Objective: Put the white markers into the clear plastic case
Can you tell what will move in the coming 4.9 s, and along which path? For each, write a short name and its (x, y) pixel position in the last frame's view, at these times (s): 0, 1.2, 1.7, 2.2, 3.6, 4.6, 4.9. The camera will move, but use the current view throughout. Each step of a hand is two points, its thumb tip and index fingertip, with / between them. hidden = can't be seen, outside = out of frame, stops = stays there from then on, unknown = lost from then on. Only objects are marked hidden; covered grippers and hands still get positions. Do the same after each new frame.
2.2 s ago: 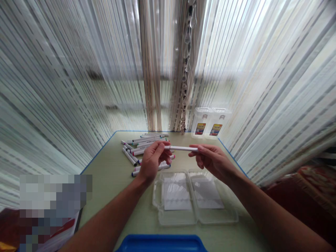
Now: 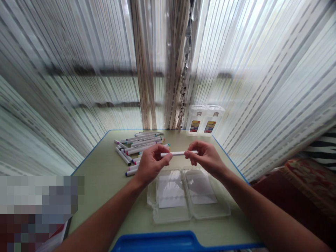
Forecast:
white marker with dark tip: (178, 153) (175, 148) (178, 145) (180, 145) (184, 160) (173, 150) (173, 150)
left hand: (174, 156)/(169, 155) (166, 147)/(167, 147) (162, 146)/(168, 144) (168, 152)/(171, 144) (180, 162)/(182, 160) (167, 149)/(167, 149) (163, 147)/(165, 147)
right hand: (185, 155)/(188, 153) (190, 147)/(184, 146) (195, 141)/(189, 140) (195, 141)/(191, 141) (179, 163)/(182, 162) (187, 152)/(182, 151) (190, 150)/(182, 148)

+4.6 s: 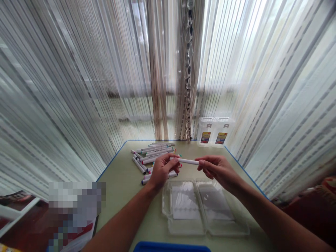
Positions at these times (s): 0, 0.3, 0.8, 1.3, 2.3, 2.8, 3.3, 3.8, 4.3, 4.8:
white marker with dark tip: (186, 161) (186, 160) (191, 158) (190, 160) (189, 165) (188, 157) (190, 164) (192, 165) (190, 163) (195, 168)
left hand: (180, 160)/(181, 160) (177, 157)/(178, 157) (177, 158)/(183, 155) (181, 161)/(183, 159) (187, 165)/(186, 164) (175, 154)/(180, 155) (187, 166)/(184, 163) (192, 171)/(192, 163) (188, 165)/(190, 160) (193, 171)/(188, 169)
right hand: (199, 163)/(195, 162) (202, 161)/(195, 159) (205, 153)/(201, 154) (203, 157)/(201, 161) (198, 165)/(194, 166) (204, 156)/(197, 155) (196, 166)/(197, 168) (196, 168)/(193, 170) (196, 168)/(193, 167) (196, 170)/(196, 170)

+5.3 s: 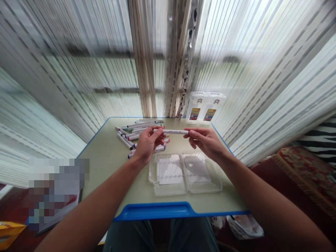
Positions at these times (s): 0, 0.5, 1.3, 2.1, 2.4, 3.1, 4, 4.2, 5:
white marker with dark tip: (173, 132) (173, 132) (174, 138) (180, 144) (180, 145) (179, 144) (178, 143) stops
left hand: (165, 130)/(164, 129) (167, 131)/(169, 127) (172, 136)/(174, 128) (182, 151)/(182, 143) (182, 152)/(182, 143) (181, 151)/(181, 141) (179, 148)/(179, 138) (178, 147)/(176, 139) (177, 145)/(177, 139)
right hand: (190, 133)/(185, 131) (186, 136)/(182, 134) (180, 148)/(177, 146) (179, 151)/(177, 147) (179, 151)/(177, 148) (179, 149)/(177, 148) (179, 149)/(177, 147) (179, 148)/(177, 147) (181, 146)/(180, 144)

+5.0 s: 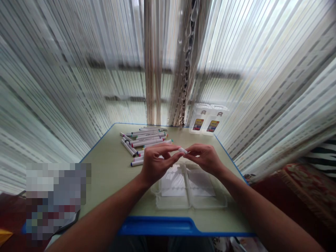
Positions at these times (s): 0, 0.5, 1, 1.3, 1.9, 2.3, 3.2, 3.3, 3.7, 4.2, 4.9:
white marker with dark tip: (183, 151) (183, 155) (184, 155) (184, 156) (185, 156) (185, 158) (184, 157) (182, 155) (178, 150) (178, 146) (184, 147)
left hand: (182, 155)/(181, 149) (184, 160)/(183, 152) (186, 161)/(184, 154) (187, 163)/(184, 154) (186, 163)/(185, 156) (186, 165)/(187, 157) (185, 163)/(184, 156) (183, 161)/(183, 154) (177, 152)/(175, 149) (175, 148)/(173, 145) (177, 151)/(178, 148)
right hand: (184, 156)/(183, 154) (184, 158)/(180, 156) (184, 158)/(179, 157) (183, 159)/(179, 157) (184, 159)/(179, 157) (184, 157)/(179, 156) (184, 158)/(179, 156) (184, 157)/(180, 155) (184, 157)/(180, 154) (187, 151)/(185, 148) (189, 150)/(189, 146)

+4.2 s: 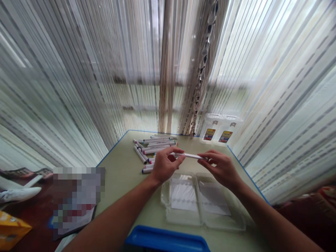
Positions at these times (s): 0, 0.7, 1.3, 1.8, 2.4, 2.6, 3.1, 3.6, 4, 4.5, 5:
white marker with dark tip: (189, 155) (196, 157) (195, 166) (195, 169) (195, 170) (195, 170) (195, 174) (196, 162) (196, 155) (190, 152) (193, 159)
left hand: (186, 158)/(184, 154) (188, 161)/(189, 158) (191, 169)/(192, 166) (193, 172)/(193, 170) (192, 171)/(193, 169) (192, 170)/(193, 169) (191, 171)/(194, 168) (190, 165)/(190, 163) (188, 158)/(187, 157) (179, 147)/(180, 144) (185, 151)/(187, 147)
right hand: (199, 161)/(197, 157) (201, 161)/(200, 156) (199, 173)/(195, 165) (199, 174)/(194, 170) (199, 175)/(194, 168) (198, 176)/(194, 168) (195, 184)/(191, 173) (202, 166)/(200, 159) (208, 154)/(206, 155) (202, 159)/(199, 159) (199, 166)/(194, 165)

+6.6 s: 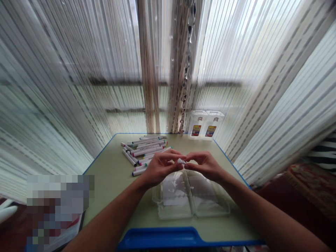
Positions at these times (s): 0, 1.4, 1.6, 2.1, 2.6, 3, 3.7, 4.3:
white marker with dark tip: (182, 162) (181, 163) (181, 162) (181, 162) (182, 167) (180, 169) (180, 178) (184, 172)
left hand: (183, 168)/(187, 160) (183, 170)/(187, 163) (183, 170)/(187, 163) (183, 166)/(185, 162) (178, 152)/(174, 142) (178, 152)/(176, 148) (185, 161)/(180, 151) (175, 156)/(175, 155)
right hand: (185, 168)/(182, 162) (185, 170)/(182, 165) (186, 170)/(182, 165) (185, 171)/(182, 165) (185, 173)/(181, 159) (185, 169)/(181, 156) (182, 168)/(177, 150) (183, 162)/(182, 153)

